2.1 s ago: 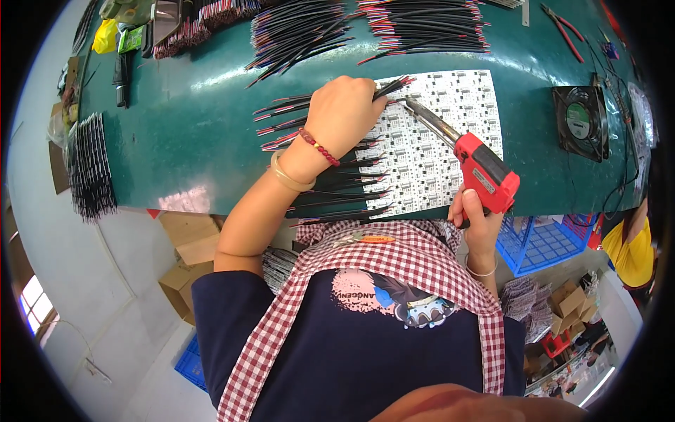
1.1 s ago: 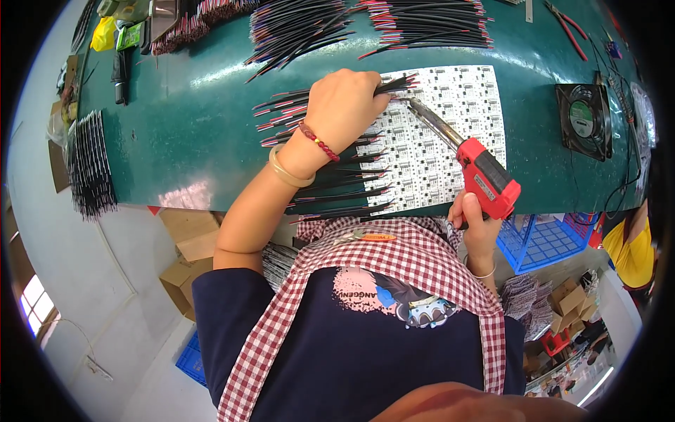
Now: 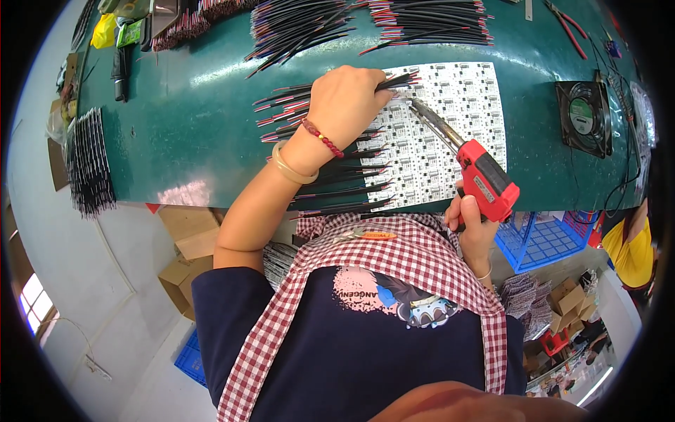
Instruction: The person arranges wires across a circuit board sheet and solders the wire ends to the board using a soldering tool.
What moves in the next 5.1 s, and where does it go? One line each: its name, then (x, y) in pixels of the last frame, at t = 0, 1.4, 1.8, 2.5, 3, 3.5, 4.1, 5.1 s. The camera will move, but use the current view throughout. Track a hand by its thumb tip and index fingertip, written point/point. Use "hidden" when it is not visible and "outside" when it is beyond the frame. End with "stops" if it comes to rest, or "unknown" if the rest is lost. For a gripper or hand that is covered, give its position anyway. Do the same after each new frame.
red soldering gun: (476, 166) (480, 173) (482, 172) (488, 177) (480, 175) (489, 178) (477, 181) (474, 187)
bunch of black wires with red tips: (390, 82) (383, 103) (385, 102) (387, 100) (388, 96) (388, 95) (390, 99) (393, 102)
left hand: (387, 96)/(375, 91) (386, 114)/(374, 107) (388, 114)/(370, 115) (389, 109)/(370, 109) (389, 108)/(371, 105) (392, 108)/(372, 107) (392, 111)/(378, 104) (395, 112)/(382, 105)
right hand: (465, 195)/(458, 194) (470, 201)/(462, 187) (474, 201)/(463, 191) (477, 206)/(467, 186) (473, 205)/(462, 189) (480, 209)/(468, 185) (465, 211)/(458, 201) (461, 216)/(455, 205)

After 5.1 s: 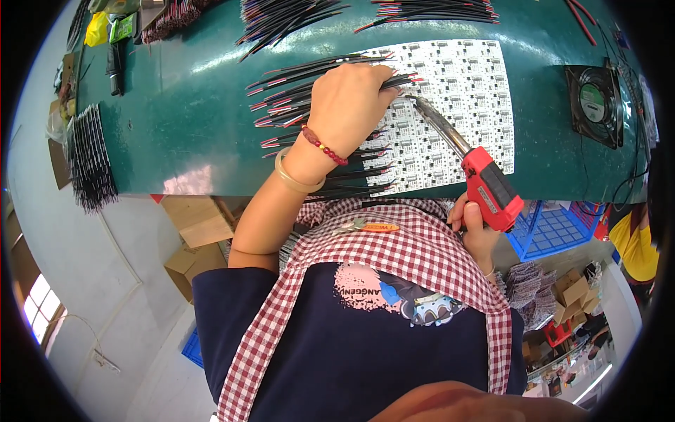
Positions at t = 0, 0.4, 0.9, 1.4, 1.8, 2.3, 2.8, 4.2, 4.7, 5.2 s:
red soldering gun: (481, 172) (503, 179) (509, 183) (486, 180) (484, 177) (489, 181) (484, 182) (482, 190) (477, 192) (497, 201)
bunch of black wires with red tips: (393, 81) (393, 80) (355, 101) (382, 102) (385, 101) (388, 101) (388, 97) (392, 94) (394, 94) (387, 88)
left hand: (396, 91)/(381, 85) (395, 92)/(379, 85) (377, 95)/(370, 88) (391, 111)/(375, 112) (391, 109)/(372, 113) (393, 109)/(373, 111) (393, 107)/(376, 107) (393, 106)/(373, 104) (393, 108)/(374, 105) (381, 97)/(369, 94)
right hand: (466, 203)/(460, 191) (488, 209)/(481, 178) (498, 212)/(485, 182) (475, 210)/(468, 183) (472, 208)/(464, 185) (474, 211)/(465, 187) (473, 212)/(464, 190) (467, 219)/(461, 198) (460, 221)/(451, 215) (479, 227)/(473, 191)

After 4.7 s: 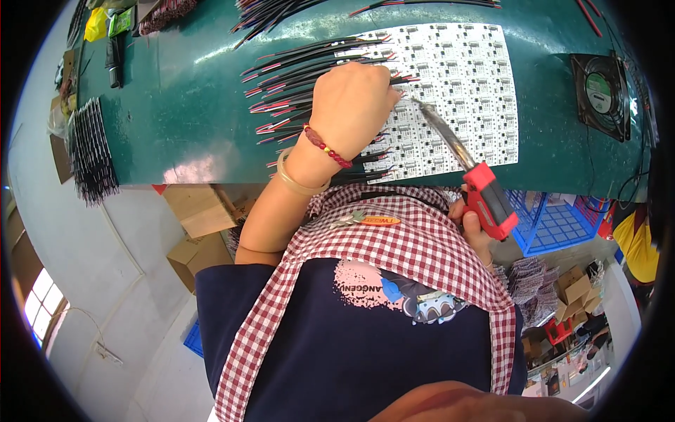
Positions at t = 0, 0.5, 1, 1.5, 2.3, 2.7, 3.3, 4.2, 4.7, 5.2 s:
red soldering gun: (482, 184) (503, 193) (489, 192) (478, 187) (481, 187) (487, 192) (492, 195) (497, 201) (501, 202) (487, 203)
bunch of black wires with red tips: (395, 80) (388, 73) (382, 109) (385, 108) (387, 109) (387, 107) (390, 105) (394, 107) (401, 129) (396, 122)
left hand: (395, 94)/(374, 91) (382, 82)/(370, 80) (390, 114)/(379, 109) (390, 113)/(377, 109) (390, 114)/(381, 110) (389, 113)/(379, 107) (392, 113)/(382, 104) (393, 114)/(386, 106) (396, 131)/(393, 123) (397, 131)/(386, 132)
right hand: (465, 213)/(455, 207) (484, 220)/(478, 182) (477, 222)/(465, 208) (466, 214)/(457, 211) (466, 218)/(457, 210) (474, 221)/(461, 216) (475, 223)/(461, 218) (481, 229)/(464, 222) (483, 231)/(477, 195) (473, 231)/(461, 220)

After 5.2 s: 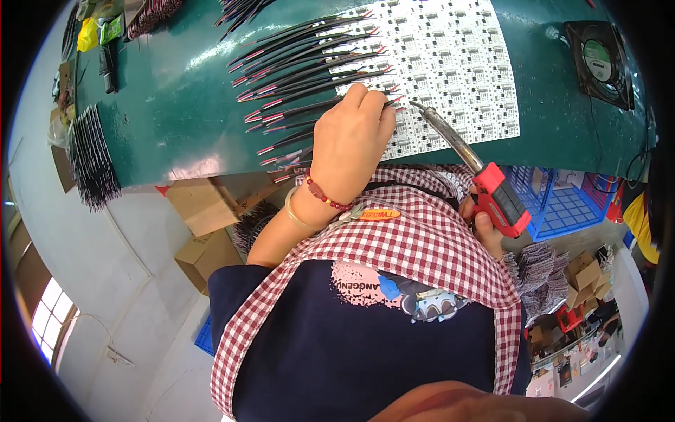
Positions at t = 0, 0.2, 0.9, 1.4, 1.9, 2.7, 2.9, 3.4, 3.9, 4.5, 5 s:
red soldering gun: (491, 185) (489, 182) (483, 183) (490, 184) (486, 187) (495, 197) (498, 191) (504, 195) (488, 192) (496, 198) (488, 194)
bunch of black wires with red tips: (388, 102) (390, 99) (390, 99) (392, 103) (393, 101) (394, 101) (394, 106) (402, 131) (397, 124) stops
left hand: (389, 112)/(378, 114) (392, 110)/(377, 112) (392, 107)/(374, 112) (391, 110)/(376, 110) (390, 109)/(374, 109) (392, 110)/(377, 110) (391, 112)/(375, 110) (393, 134)/(389, 130) (391, 127)/(382, 129) stops
right hand: (478, 215)/(465, 204) (478, 213)/(465, 201) (467, 213)/(462, 206) (477, 216)/(467, 203) (470, 214)/(461, 208) (472, 221)/(464, 208) (483, 223)/(467, 211) (487, 228)/(478, 189) (473, 222)/(466, 214) (482, 229)/(468, 215) (476, 225)/(467, 214)

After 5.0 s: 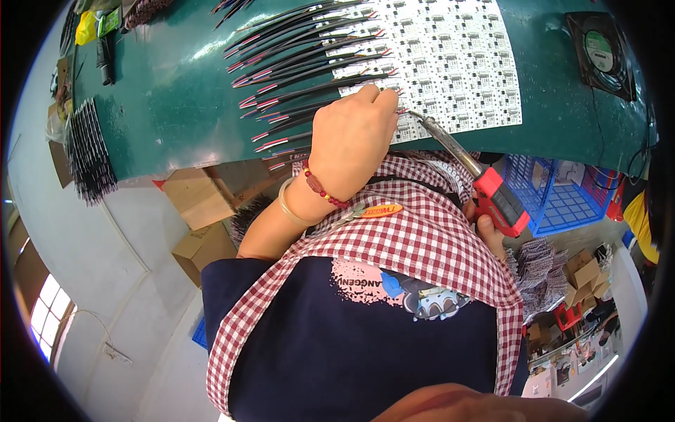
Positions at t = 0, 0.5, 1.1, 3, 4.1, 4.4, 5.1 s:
red soldering gun: (490, 188) (499, 196) (485, 200) hidden (491, 184) (502, 191) (486, 201)
left hand: (393, 112)/(386, 114) (394, 114)/(387, 113) (396, 117)/(390, 114) (415, 100)/(413, 95) (391, 123)/(382, 124) (391, 122)/(383, 123) (393, 122)/(387, 121)

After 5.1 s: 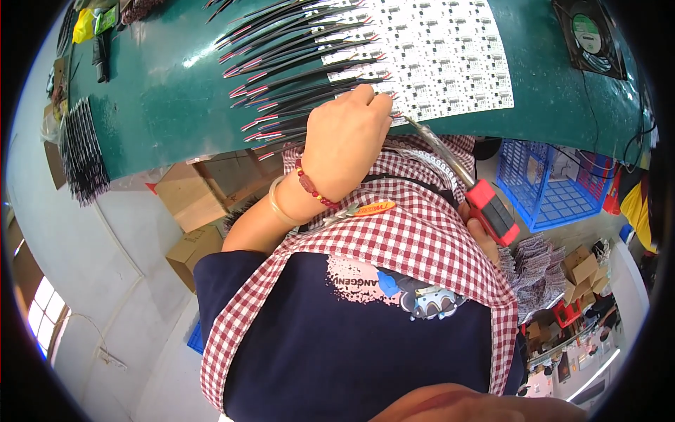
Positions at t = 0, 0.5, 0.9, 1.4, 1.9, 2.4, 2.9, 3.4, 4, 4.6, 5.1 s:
red soldering gun: (482, 197) (483, 194) (488, 201) (480, 190) (485, 195) (490, 200) (556, 154) (591, 126) (618, 150) (595, 107) (541, 88)
left hand: (387, 116)/(380, 115) (387, 117)/(382, 115) (389, 117)/(383, 117) (387, 120)/(381, 117) (386, 117)/(380, 116) (386, 117)/(380, 117) (379, 115)/(376, 104) outside outside outside (378, 0)/outside
right hand: (464, 217)/(465, 211) (462, 215)/(464, 210) (469, 220)/(465, 212) (462, 214)/(462, 206) (466, 219)/(464, 210) (469, 224)/(464, 213) (544, 179)/(525, 135) (581, 142)/(564, 106) (604, 171)/(594, 131) (585, 147)/(566, 103) (529, 131)/(512, 100)

